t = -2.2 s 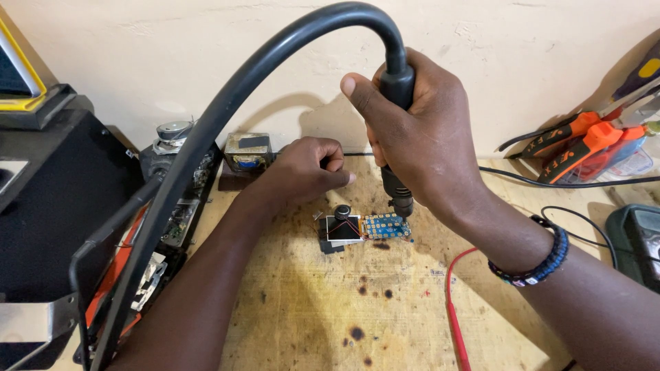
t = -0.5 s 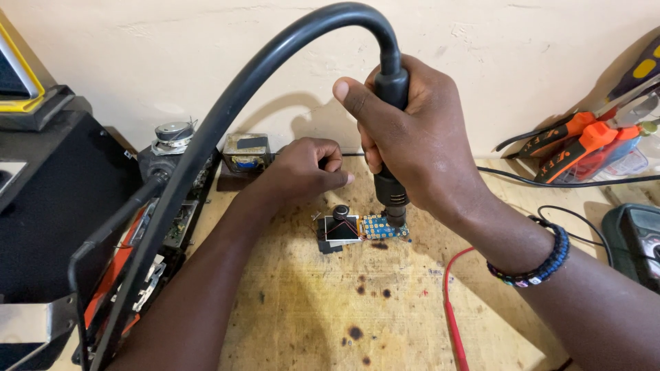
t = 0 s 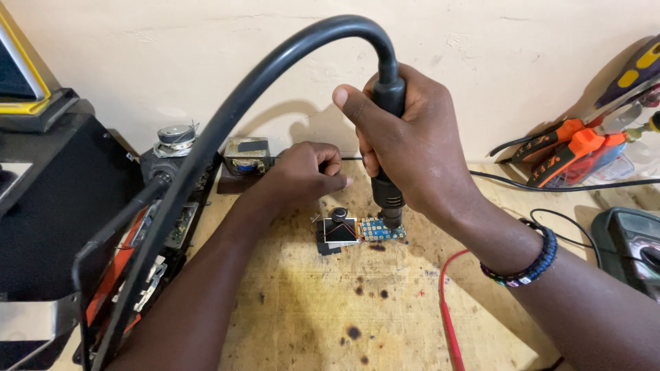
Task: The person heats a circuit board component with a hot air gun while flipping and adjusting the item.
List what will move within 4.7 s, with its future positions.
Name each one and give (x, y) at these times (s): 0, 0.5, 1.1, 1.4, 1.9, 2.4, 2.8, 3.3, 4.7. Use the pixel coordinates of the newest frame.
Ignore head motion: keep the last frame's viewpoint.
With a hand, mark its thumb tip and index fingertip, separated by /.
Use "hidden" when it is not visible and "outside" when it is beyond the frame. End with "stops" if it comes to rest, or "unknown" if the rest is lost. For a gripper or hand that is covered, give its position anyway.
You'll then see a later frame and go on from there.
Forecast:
black hot air gun with hose: (387, 189) (387, 190) (377, 186) (375, 186) (373, 185) (374, 184) (380, 182) (389, 179) (383, 174)
left hand: (346, 182)/(321, 177) (347, 178)/(322, 175) (360, 173)/(323, 171) (346, 175)/(319, 170) (348, 178)/(323, 171) (347, 177)/(323, 169) (344, 178)/(322, 171) (343, 178)/(319, 172) (330, 219)/(348, 208)
right hand: (340, 89)/(368, 114) (338, 95)/(366, 116) (338, 87)/(365, 117) (340, 87)/(365, 117) (340, 91)/(366, 121) (343, 89)/(366, 114) (347, 87)/(370, 111) (353, 83)/(378, 111) (357, 75)/(379, 97)

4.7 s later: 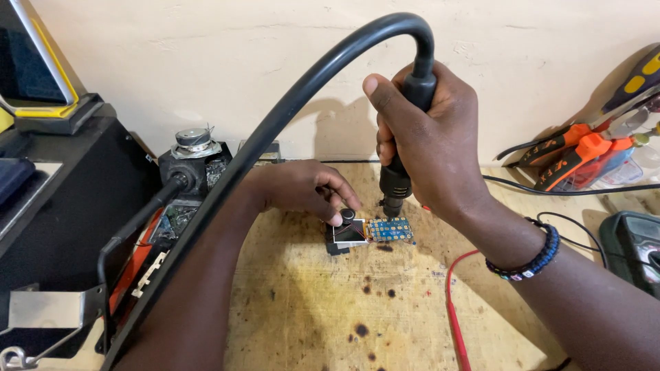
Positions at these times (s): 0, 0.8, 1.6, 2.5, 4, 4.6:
small round speaker on wires: (346, 213) (327, 246) stops
left hand: (340, 222)/(357, 211) (324, 240)/(324, 237) (363, 212)/(364, 213) (363, 217)/(364, 216) (363, 183)/(349, 191) (363, 185)/(349, 191)
right hand: (371, 81)/(392, 102) (365, 87)/(389, 112) (367, 84)/(392, 103) (365, 84)/(392, 102) (367, 88)/(391, 117) (366, 90)/(390, 115)

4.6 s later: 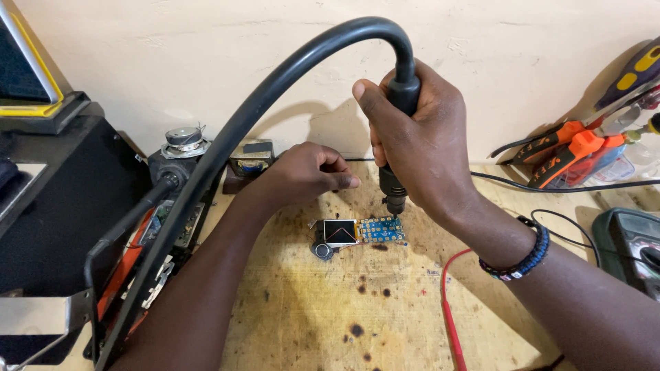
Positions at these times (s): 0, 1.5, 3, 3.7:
black hot air gun with hose: (392, 180) (384, 179) (378, 185) (378, 188)

